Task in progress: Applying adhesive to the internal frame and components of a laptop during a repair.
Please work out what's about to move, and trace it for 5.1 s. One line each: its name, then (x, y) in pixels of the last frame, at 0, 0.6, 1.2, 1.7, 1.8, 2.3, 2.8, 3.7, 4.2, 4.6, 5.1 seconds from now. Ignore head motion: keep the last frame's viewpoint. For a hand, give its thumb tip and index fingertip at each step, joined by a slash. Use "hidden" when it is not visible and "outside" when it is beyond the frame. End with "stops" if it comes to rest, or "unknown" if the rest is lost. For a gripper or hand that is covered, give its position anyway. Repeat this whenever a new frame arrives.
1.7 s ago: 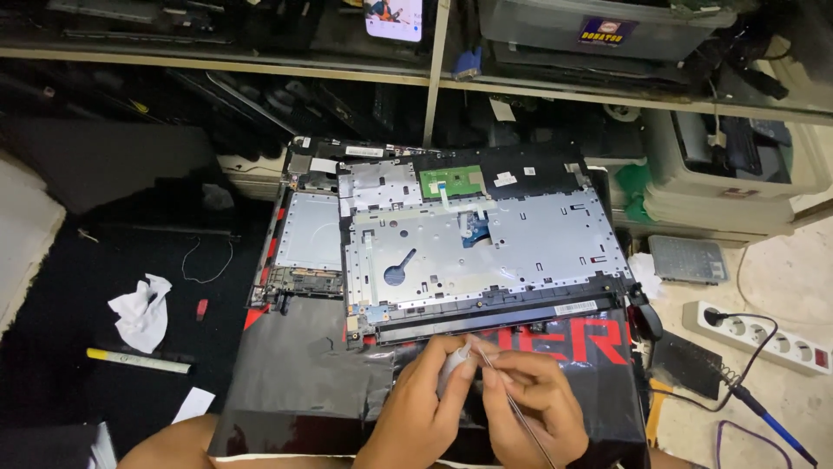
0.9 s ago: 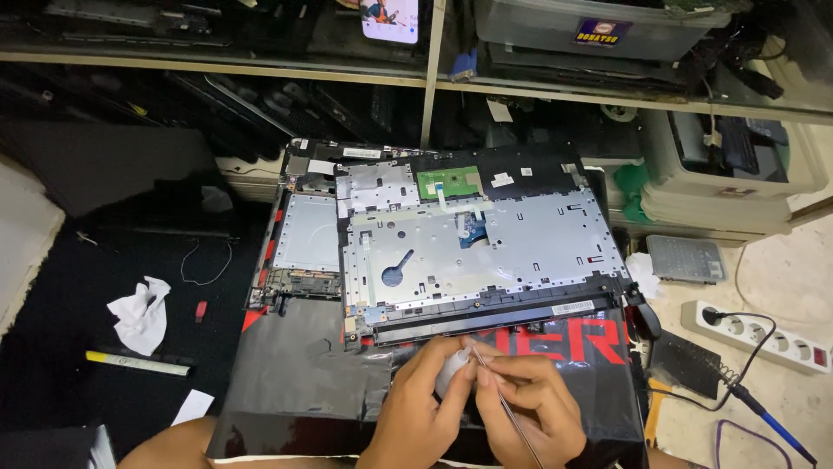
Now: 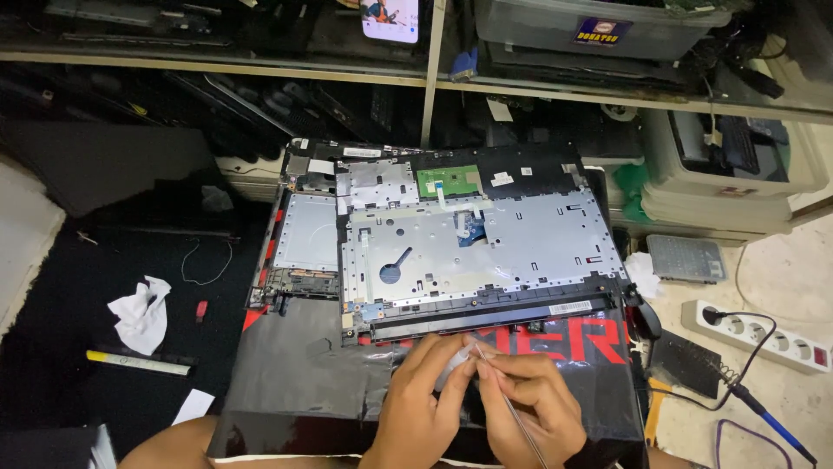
metal tweezers: (513, 413) (532, 410) (507, 410) (519, 405) (513, 412) (509, 419) (510, 418) (512, 421) (507, 421) (507, 421) (518, 420)
left hand: (465, 361)/(475, 341) (466, 362)/(478, 344) (462, 360)/(476, 341) (469, 365)/(480, 351) (465, 361)/(478, 345) (465, 364)/(463, 360) stops
right hand: (481, 365)/(480, 382) (484, 358)/(490, 381) (475, 360)/(476, 378) (500, 345)/(498, 367) (490, 356)/(480, 367) (481, 370)/(485, 406) (478, 368)/(483, 396) (483, 363)/(486, 403) (477, 374)/(491, 415) (475, 374)/(489, 412) (482, 368)/(487, 396)

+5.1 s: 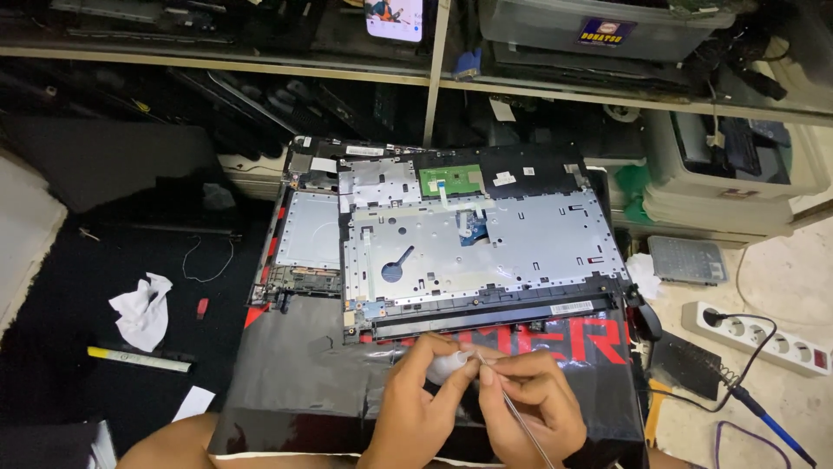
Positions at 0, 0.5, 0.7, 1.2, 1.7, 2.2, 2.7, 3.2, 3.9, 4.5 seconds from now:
metal tweezers: (519, 418) (522, 413) (524, 413) (524, 413) (560, 380) (558, 374) (560, 379) (560, 377) (564, 359) (571, 345)
left hand: (470, 364)/(460, 361) (466, 363)/(473, 352) (465, 364)/(473, 354) (460, 364)/(469, 354) (457, 362)/(470, 365) (457, 362)/(468, 365) (458, 361)/(470, 360) (457, 360)/(470, 358) (455, 360)/(474, 351) (448, 359)/(474, 362)
right hand: (483, 366)/(488, 394) (483, 369)/(493, 392) (482, 369)/(491, 382) (481, 379)/(492, 373) (518, 348)/(525, 344) (508, 349)/(513, 335) (505, 352)/(515, 347) (507, 349)/(513, 341) (526, 348)/(512, 338) (528, 346)/(520, 350)

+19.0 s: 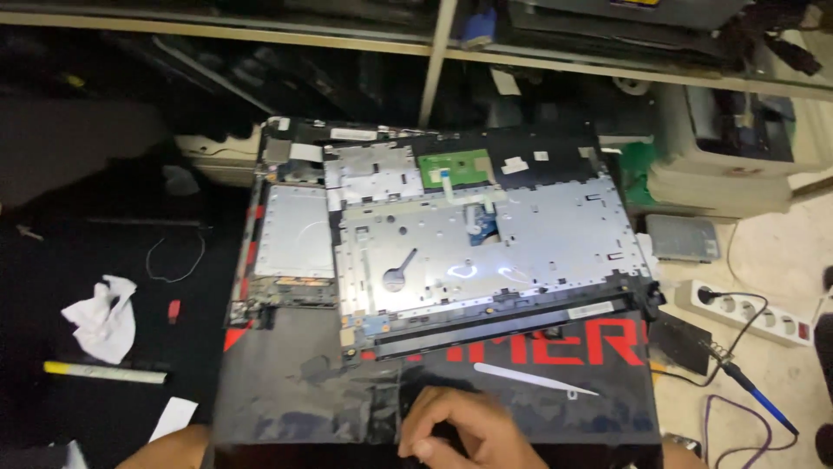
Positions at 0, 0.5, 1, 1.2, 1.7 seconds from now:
right hand: (413, 435)/(414, 440) (411, 458)/(399, 458) (413, 444)/(420, 454) (412, 442)/(415, 453) (407, 440)/(410, 451)

